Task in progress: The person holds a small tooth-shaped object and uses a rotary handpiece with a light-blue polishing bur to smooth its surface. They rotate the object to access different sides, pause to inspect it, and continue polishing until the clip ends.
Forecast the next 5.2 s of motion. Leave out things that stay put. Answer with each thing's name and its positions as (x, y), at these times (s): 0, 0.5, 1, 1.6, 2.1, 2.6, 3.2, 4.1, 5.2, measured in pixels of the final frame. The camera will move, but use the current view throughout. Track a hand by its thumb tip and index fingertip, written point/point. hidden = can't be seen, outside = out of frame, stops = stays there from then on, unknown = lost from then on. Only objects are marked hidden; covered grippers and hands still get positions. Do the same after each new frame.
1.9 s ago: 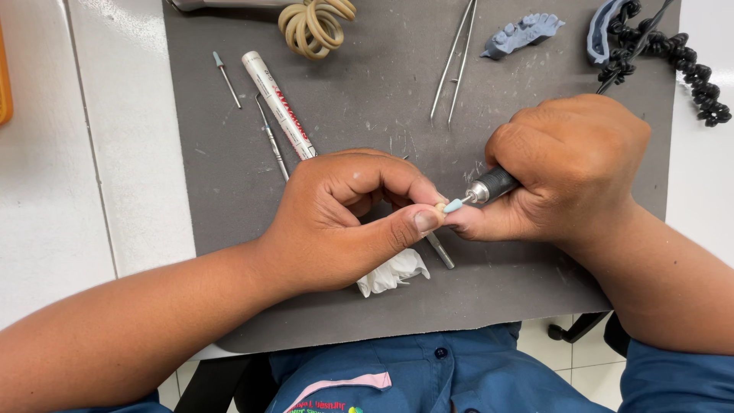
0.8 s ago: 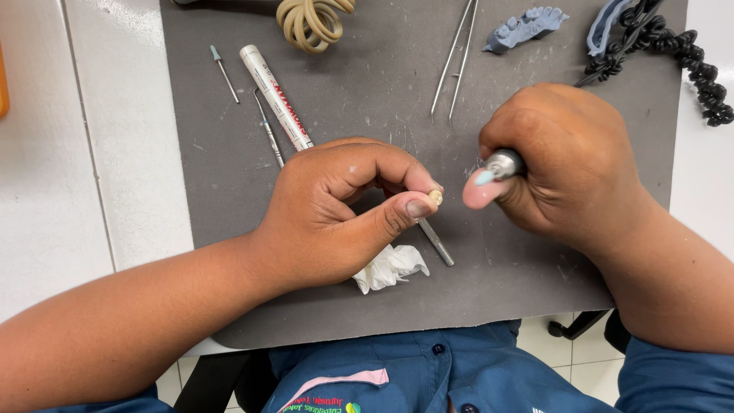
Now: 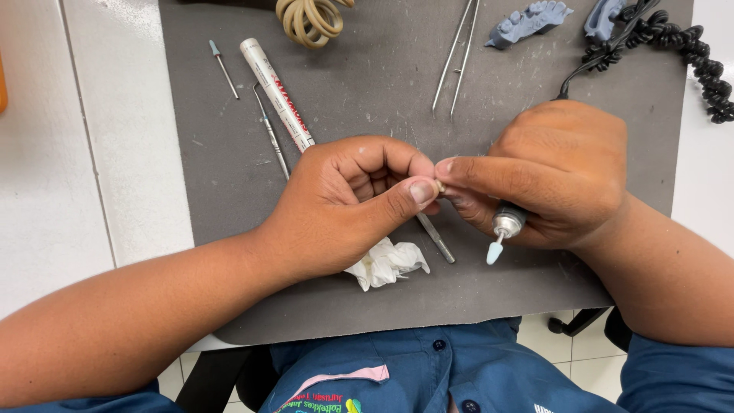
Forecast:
small tooth-shaped object: (439, 186) (435, 186) (431, 215) (443, 230) (442, 229) stops
black rotary handpiece with light-blue bur: (510, 217) (510, 226) (506, 194) (485, 198) stops
left hand: (424, 188)/(434, 186) (430, 205)/(431, 185) (437, 221)/(412, 209) (451, 242)/(425, 227) (449, 239)/(427, 227) (448, 242)/(429, 230) (446, 244)/(427, 228) (448, 250)/(425, 231) (443, 235)/(424, 219)
right hand: (439, 187)/(448, 170) (439, 190)/(443, 174) (439, 243)/(508, 181) (425, 251)/(496, 186) stops

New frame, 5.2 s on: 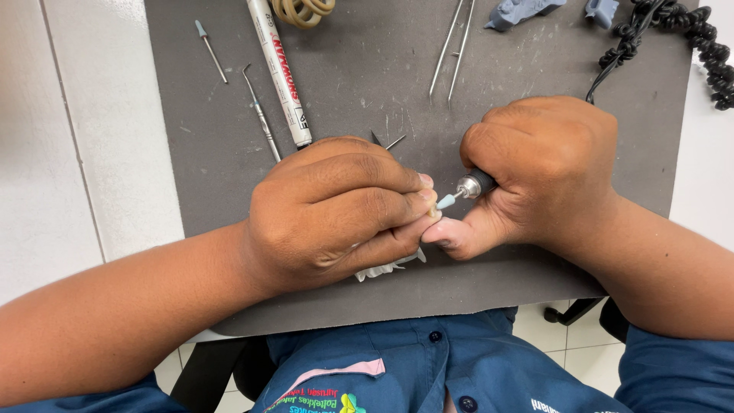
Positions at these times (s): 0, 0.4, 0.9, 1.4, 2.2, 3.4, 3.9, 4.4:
small tooth-shaped object: (434, 211) (434, 209) (433, 210) (430, 205) stops

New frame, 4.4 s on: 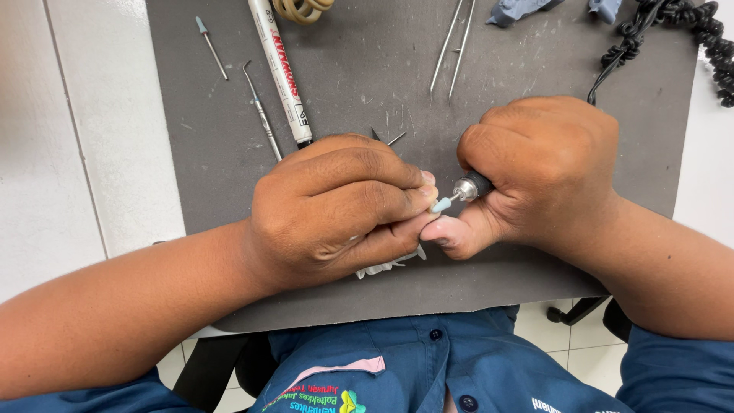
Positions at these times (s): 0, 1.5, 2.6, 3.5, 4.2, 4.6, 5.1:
small tooth-shaped object: (432, 206) (433, 204) (432, 202) (411, 195) (415, 179) (414, 176) (420, 175)
black rotary handpiece with light-blue bur: (475, 185) (483, 181) (479, 183) (501, 185) (499, 230) (493, 225) (493, 224)
left hand: (439, 221)/(420, 201) (435, 210)/(422, 198) (434, 209)/(421, 197) (401, 207)/(402, 192) (408, 189)/(412, 173) (405, 183)/(410, 167) (412, 186)/(417, 164)
right hand: (414, 238)/(490, 172) (418, 244)/(501, 173) (417, 243)/(500, 172) (426, 204)/(494, 168) (425, 192)/(431, 171) (426, 188)/(427, 167) (427, 189)/(433, 166)

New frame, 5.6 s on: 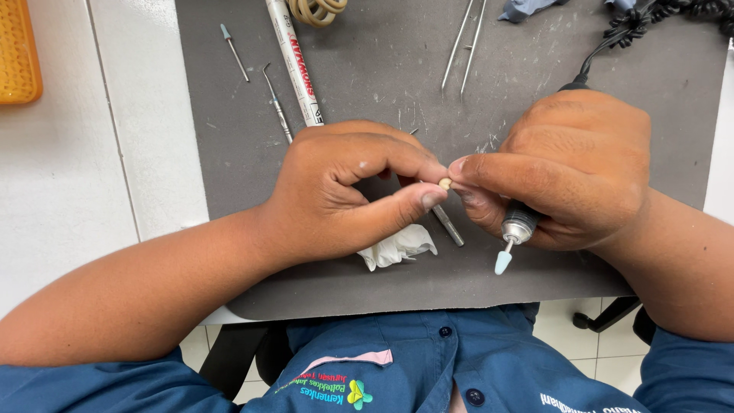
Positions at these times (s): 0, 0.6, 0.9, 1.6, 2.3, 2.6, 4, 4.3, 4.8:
small tooth-shaped object: (445, 184) (443, 192) (448, 190) (449, 190) (458, 210) (448, 168) (432, 64) (474, 37) (466, 117)
black rotary handpiece with light-blue bur: (521, 220) (521, 230) (520, 232) (532, 232) (505, 186) (497, 155) (484, 88) (553, 53) (542, 139)
left hand: (438, 196)/(436, 182) (433, 199)/(434, 200) (435, 200)/(447, 196) (442, 209)/(450, 195) (442, 221)/(440, 219) (426, 168)/(447, 161) (427, 83)/(452, 18) (457, 55)/(470, 14) (449, 131)/(461, 100)
right hand: (454, 189)/(459, 167) (445, 199)/(457, 169) (446, 205)/(457, 175) (449, 205)/(472, 167) (433, 227)/(521, 165) (430, 181)/(512, 141) (445, 85)/(447, 51) (482, 46)/(487, 33) (465, 121)/(483, 108)

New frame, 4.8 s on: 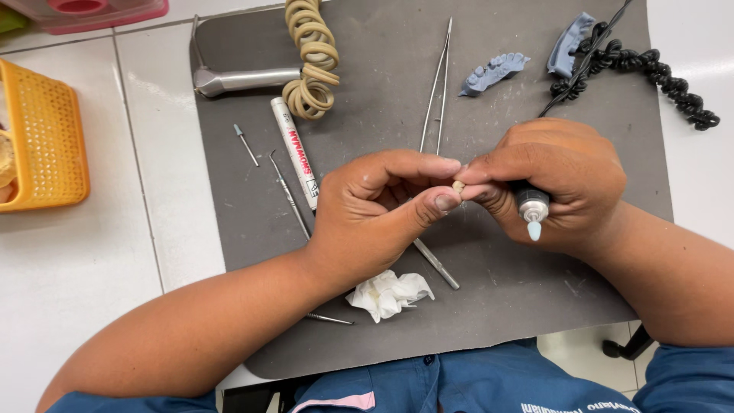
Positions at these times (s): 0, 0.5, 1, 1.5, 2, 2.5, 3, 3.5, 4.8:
small tooth-shaped object: (458, 186) (453, 187) (454, 210) stops
black rotary handpiece with light-blue bur: (531, 201) (521, 224) (507, 196) (501, 201) (500, 201) (499, 201) (506, 198) (501, 203) (504, 197)
left hand: (444, 201)/(451, 171) (443, 202)/(448, 186) (445, 218)/(446, 202) (450, 228)/(447, 214) (449, 226)/(449, 207) (448, 224)/(446, 209) (445, 222)/(445, 206) (451, 227)/(450, 206) (449, 221)/(445, 203)
right hand: (457, 189)/(472, 178) (456, 203)/(469, 187) (447, 232)/(516, 188) (439, 240)/(513, 192) (440, 242)/(513, 194) (440, 243)/(514, 195) (438, 237)/(515, 194) (439, 244)/(515, 198) (439, 242)/(517, 191)

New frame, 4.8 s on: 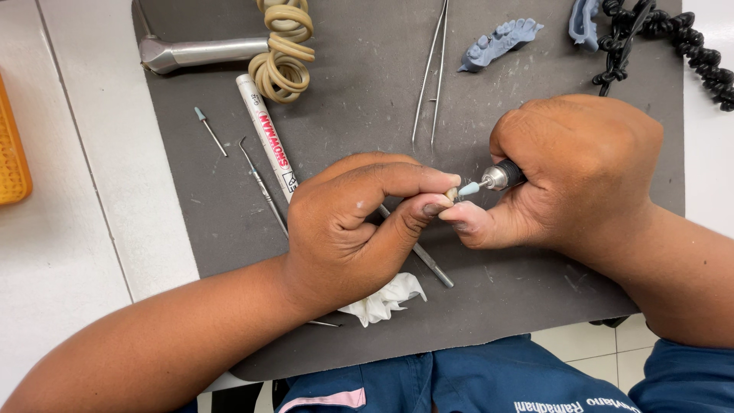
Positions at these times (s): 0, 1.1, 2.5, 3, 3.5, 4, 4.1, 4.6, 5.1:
small tooth-shaped object: (452, 194) (450, 191) (449, 188) (451, 190) (449, 188) (444, 177) (446, 174) (447, 169) (441, 175)
black rotary handpiece with light-blue bur: (505, 174) (496, 180) (500, 172) (498, 177) (493, 180) (489, 166) (490, 162) stops
left hand: (445, 202)/(442, 183) (445, 200)/(444, 180) (439, 197)/(439, 178) (445, 200)/(442, 183) (441, 198)/(439, 181) (436, 183)/(435, 167) (438, 180)/(437, 163) (440, 178)/(438, 163) (433, 182)/(431, 166)
right hand: (433, 223)/(518, 166) (433, 227)/(514, 174) (432, 225)/(521, 169) (433, 221)/(520, 173) (430, 219)/(519, 175) (425, 201)/(515, 166) (428, 198)/(512, 161) (434, 200)/(516, 160) (428, 203)/(513, 161)

